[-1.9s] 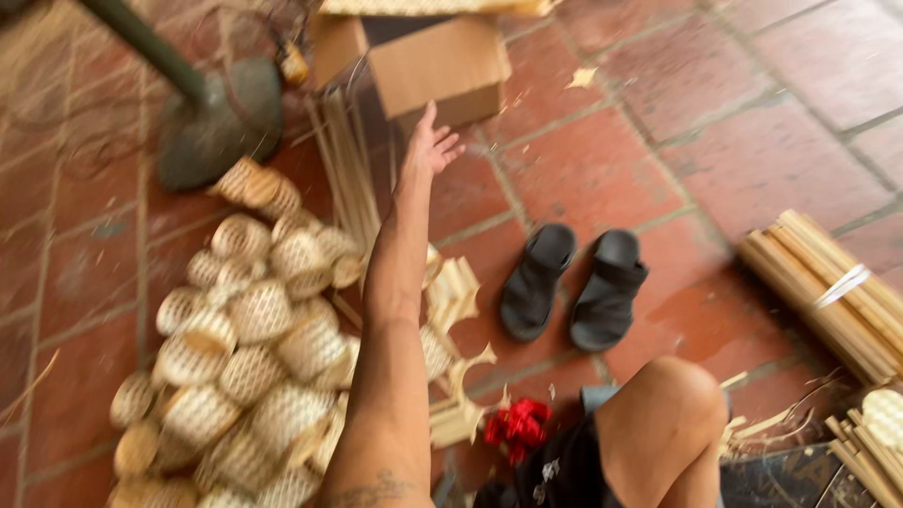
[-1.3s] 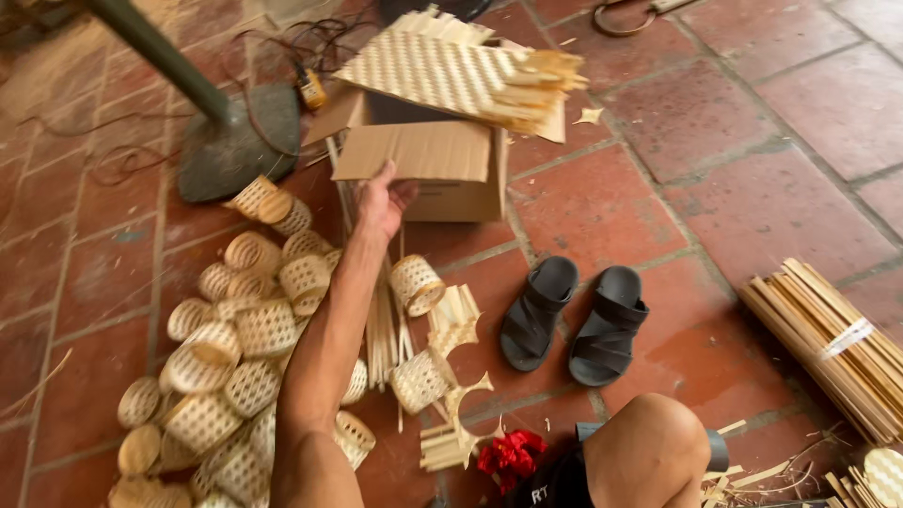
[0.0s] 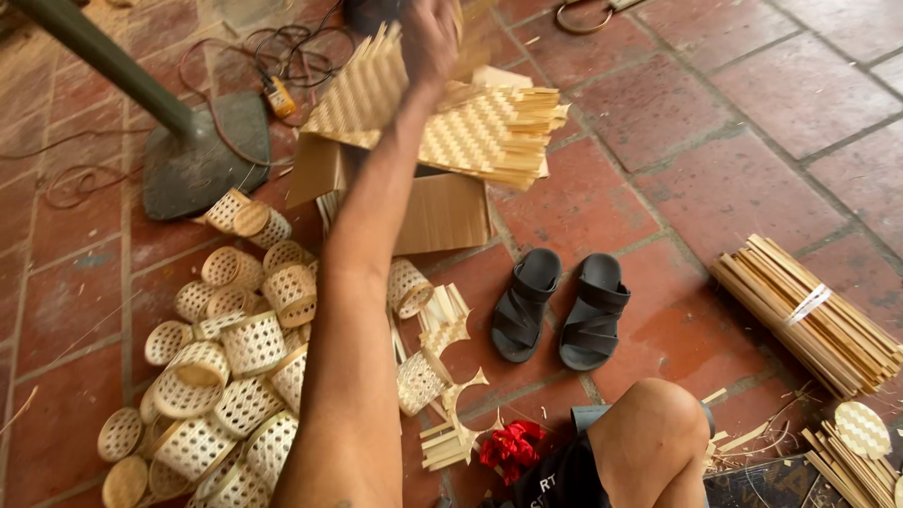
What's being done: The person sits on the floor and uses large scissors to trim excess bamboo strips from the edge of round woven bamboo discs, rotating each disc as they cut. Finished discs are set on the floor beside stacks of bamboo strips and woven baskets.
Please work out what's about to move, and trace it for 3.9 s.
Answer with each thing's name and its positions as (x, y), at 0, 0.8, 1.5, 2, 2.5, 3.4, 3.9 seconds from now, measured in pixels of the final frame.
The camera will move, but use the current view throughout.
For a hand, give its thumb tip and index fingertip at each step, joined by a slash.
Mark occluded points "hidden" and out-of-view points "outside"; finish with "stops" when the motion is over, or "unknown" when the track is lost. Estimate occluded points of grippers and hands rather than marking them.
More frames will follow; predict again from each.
woven bamboo mat with frayed edges: (395, 78) (700, 267) (617, 488) outside outside outside outside
left hand: outside (483, 48)/(517, 39) (511, 404)/(515, 381) outside outside outside outside
right hand: (626, 444)/(625, 433) outside outside outside outside outside outside

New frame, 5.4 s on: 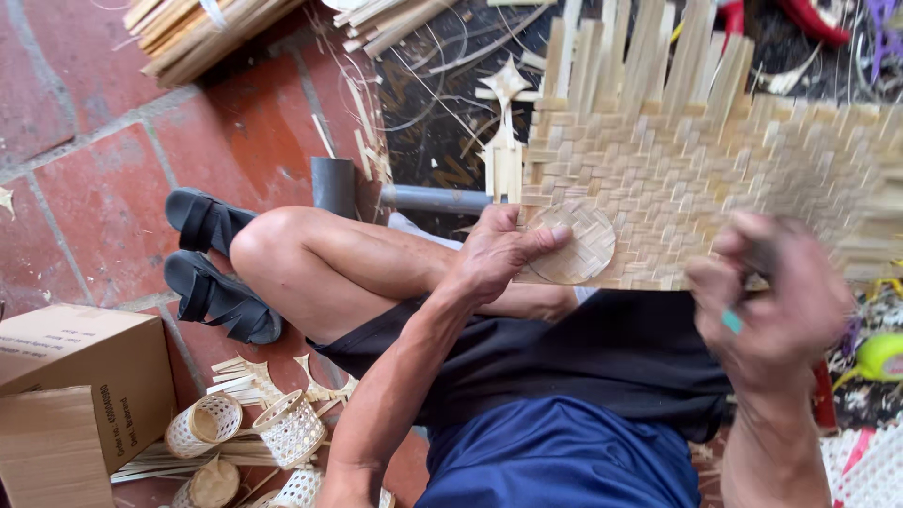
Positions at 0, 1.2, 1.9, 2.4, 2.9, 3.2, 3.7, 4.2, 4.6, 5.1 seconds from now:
woven bamboo mat with frayed edges: (705, 176) outside (657, 29) (672, 56) (696, 92) (702, 89) (716, 125) (713, 139) (713, 132) (699, 154)
large black scissors: (762, 247) (618, 225) (627, 233) (620, 240) (626, 241) (625, 242) (628, 250) (629, 261) (615, 261) (620, 270)
round woven bamboo template disc: (570, 243) (569, 170) (575, 192) (561, 202) (562, 211) (561, 212) (559, 223) (555, 232) (540, 229) (544, 258)
left hand: (565, 236)/(570, 224) (541, 171)/(549, 160) (550, 194)/(546, 164) (540, 203)/(545, 176) (543, 205)/(555, 183) (541, 204)/(554, 180) (544, 214)/(557, 194) (541, 218)/(557, 199) (534, 221)/(548, 203) (534, 242)/(552, 224)
right hand: (699, 249)/(737, 231) (600, 267)/(580, 259) (606, 269)/(587, 262) (609, 284)/(584, 268) (610, 283)/(593, 286) (617, 287)/(589, 287) (616, 292)/(594, 278) (622, 298)/(600, 287) (660, 308)/(586, 300) (640, 319)/(613, 304)

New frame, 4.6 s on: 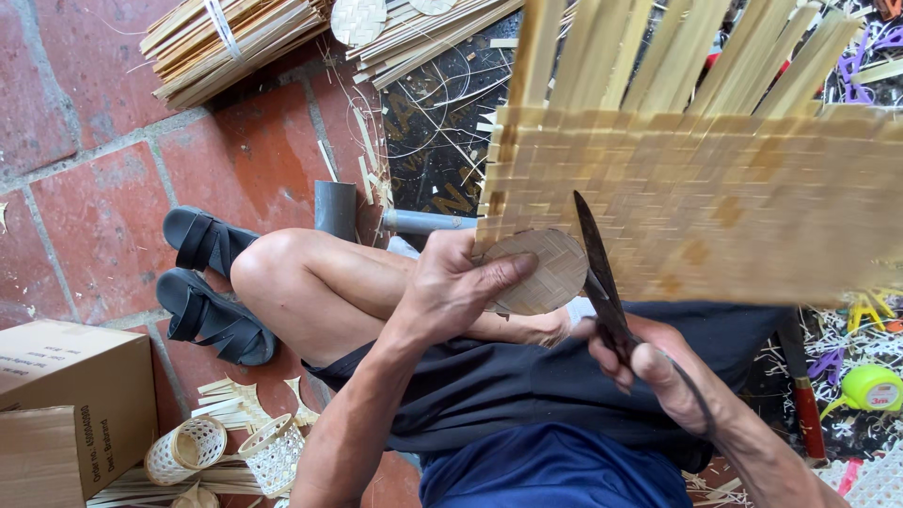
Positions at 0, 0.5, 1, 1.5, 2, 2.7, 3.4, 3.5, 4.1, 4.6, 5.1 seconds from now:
woven bamboo mat with frayed edges: (698, 190) (680, 210) (694, 229) (728, 247) (726, 240) (704, 244) (697, 337) stops
large black scissors: (607, 303) (611, 312) (617, 316) (636, 319) (646, 318) (654, 290) (726, 180) (803, 180) (715, 195) (579, 236) (577, 241)
round woven bamboo template disc: (535, 272) (539, 300) (541, 316) (552, 326) (557, 330) (563, 320) (578, 255) (599, 239) (542, 222) (491, 189) (512, 206)
small woven bamboo piece: hidden hidden hidden hidden hidden hidden (569, 247) (598, 227) (544, 208) (489, 177) (509, 194)
left hand: (530, 265)/(543, 247) (529, 286)/(547, 267) (536, 298)/(551, 281) (549, 308)/(567, 295) (557, 318)/(576, 304) (568, 303)/(574, 298) (502, 198)/(583, 208) (417, 224)/(564, 212) (545, 222)/(563, 191) (491, 186)/(503, 158) (514, 199)/(523, 177)
right hand: (651, 354)/(578, 339) (632, 363)/(605, 343) (633, 366)/(617, 355) (647, 367)/(637, 357) (667, 366)/(656, 343) (662, 334)/(703, 329) (629, 253)/(642, 213) (651, 242)/(675, 200) (582, 240)/(607, 213) (563, 290)/(546, 224) (563, 291)/(538, 249)

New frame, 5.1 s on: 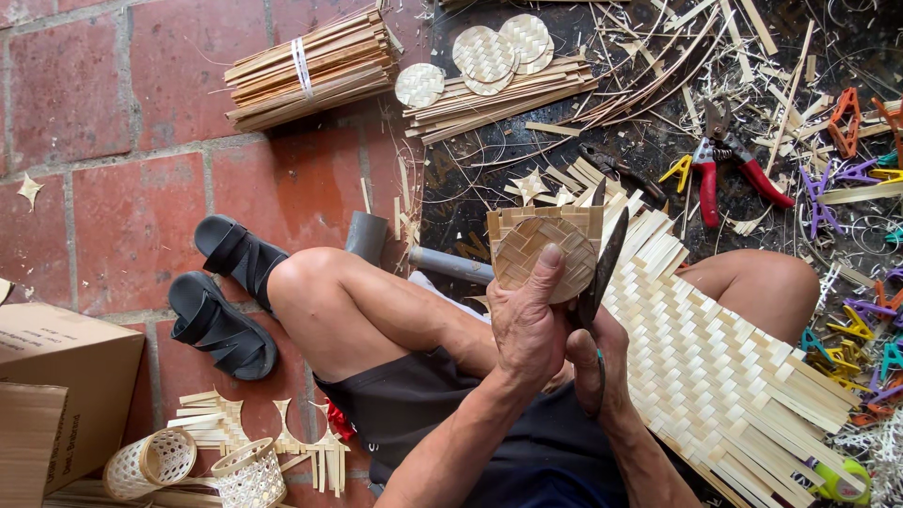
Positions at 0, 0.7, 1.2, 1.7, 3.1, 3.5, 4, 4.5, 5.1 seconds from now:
large black scissors: (593, 299) (594, 305) (582, 305) (576, 280) (571, 289) (571, 288) (585, 278) (584, 292) (585, 290)
round woven bamboo template disc: (546, 260) (545, 267) (535, 265) (523, 248) (530, 251) (528, 251) (535, 245) (535, 252) (534, 255)
small woven bamboo piece: (545, 250) (545, 257) (535, 257) (522, 240) (530, 243) (529, 243) (537, 236) (537, 243) (536, 246)
left hand: (550, 254)/(556, 238) (553, 261)/(559, 244) (545, 255)/(551, 243) (528, 241)/(539, 237) (534, 246)/(544, 230) (531, 245)/(541, 230) (543, 240)/(545, 219) (542, 247)/(544, 229) (543, 249)/(545, 226)
right hand: (581, 339)/(554, 304) (582, 335)/(566, 329) (573, 335)/(555, 306) (565, 315)/(558, 289) (571, 317)/(566, 267) (570, 312)/(557, 261) (578, 331)/(551, 287) (571, 338)/(557, 263) (576, 340)/(560, 282)

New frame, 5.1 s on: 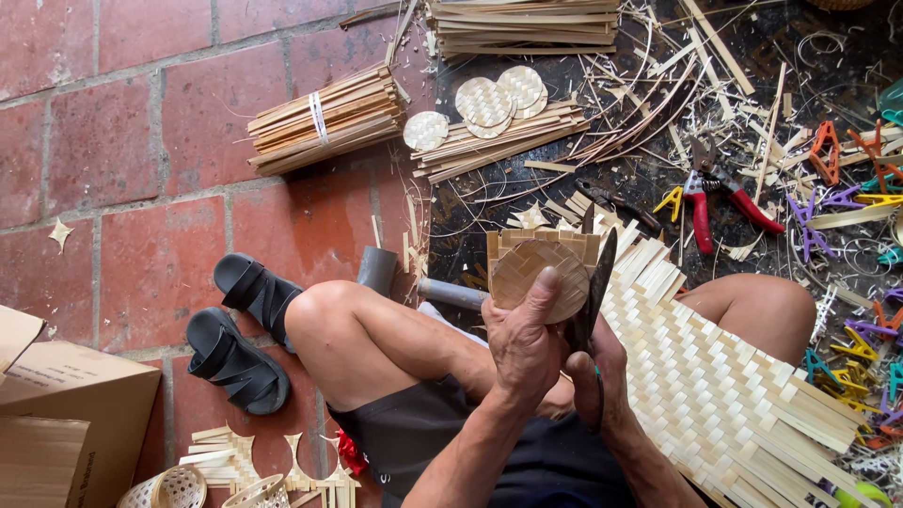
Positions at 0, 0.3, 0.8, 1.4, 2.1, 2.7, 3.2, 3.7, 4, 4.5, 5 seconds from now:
large black scissors: (588, 313) (590, 316) (592, 315) (596, 323) (604, 329) (617, 334) (617, 332) (612, 335) stops
round woven bamboo template disc: (539, 281) (541, 283) (540, 288) (543, 300) (547, 310) (555, 326) (552, 334) (550, 348) (551, 349) (551, 360) (542, 360)
small woven bamboo piece: (540, 272) (542, 275) (542, 278) (542, 290) (546, 301) (555, 318) (553, 327) (552, 342) (552, 343) (553, 356) (543, 357)
left hand: (547, 275)/(548, 255) (550, 281)/(556, 267) (550, 288)/(557, 272) (559, 303)/(562, 280) (560, 314)/(568, 296) (568, 330)/(577, 317) (568, 345)/(575, 329) (561, 358)/(569, 343) (562, 363)/(568, 351) (563, 378)/(570, 352) (549, 376)/(563, 352)
right hand: (581, 360)/(565, 307) (587, 365)/(564, 305) (594, 361)/(567, 322) (592, 363)/(578, 335) (597, 365)/(591, 348) (610, 366)/(612, 346) (618, 365)/(623, 344) (619, 380)/(613, 329) (615, 378)/(622, 344) (613, 382)/(627, 347) (611, 376)/(632, 347)

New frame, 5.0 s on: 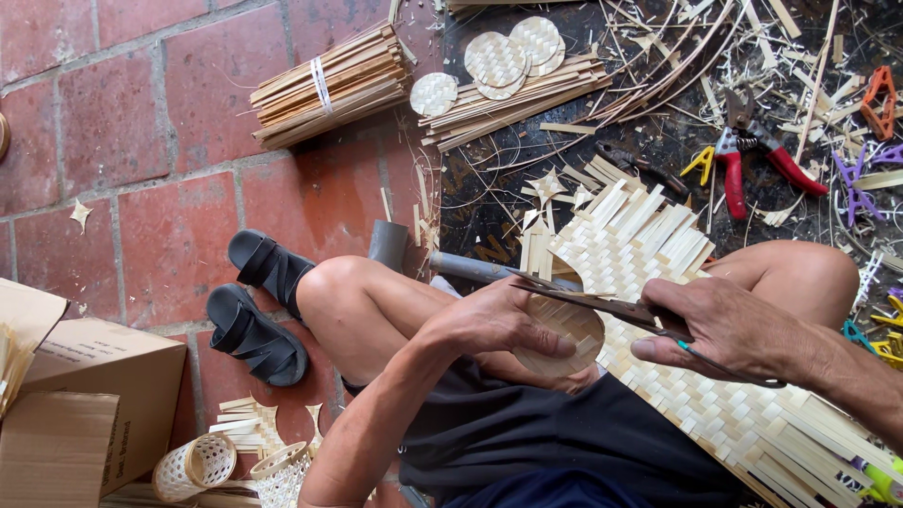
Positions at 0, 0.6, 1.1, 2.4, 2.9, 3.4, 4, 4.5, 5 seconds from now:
large black scissors: (635, 313) (662, 293) (664, 282) (581, 295) (590, 296) (588, 299) (595, 299) (607, 305) (612, 304)
round woven bamboo template disc: (559, 334) (529, 297) (567, 317) (524, 281) (526, 285) (524, 285) (531, 291) (536, 299) (533, 299)
small woven bamboo piece: (560, 332) (534, 292) (568, 314) (526, 278) (527, 283) (525, 282) (533, 288) (536, 296) (534, 296)
left hand: (566, 351)/(581, 326) (538, 312)/(536, 306) (574, 339)/(571, 315) (532, 279)/(536, 264) (537, 288)/(542, 268) (532, 285)/(540, 265) (543, 292)/(550, 272) (548, 304)/(556, 285) (542, 301)/(551, 281)
right hand: (633, 351)/(656, 320) (684, 337)/(634, 302) (605, 327)/(623, 288) (590, 344)/(556, 301) (593, 346)/(582, 303) (595, 350)/(569, 312) (599, 347)/(589, 316) (600, 343)/(598, 314) (612, 339)/(620, 324)

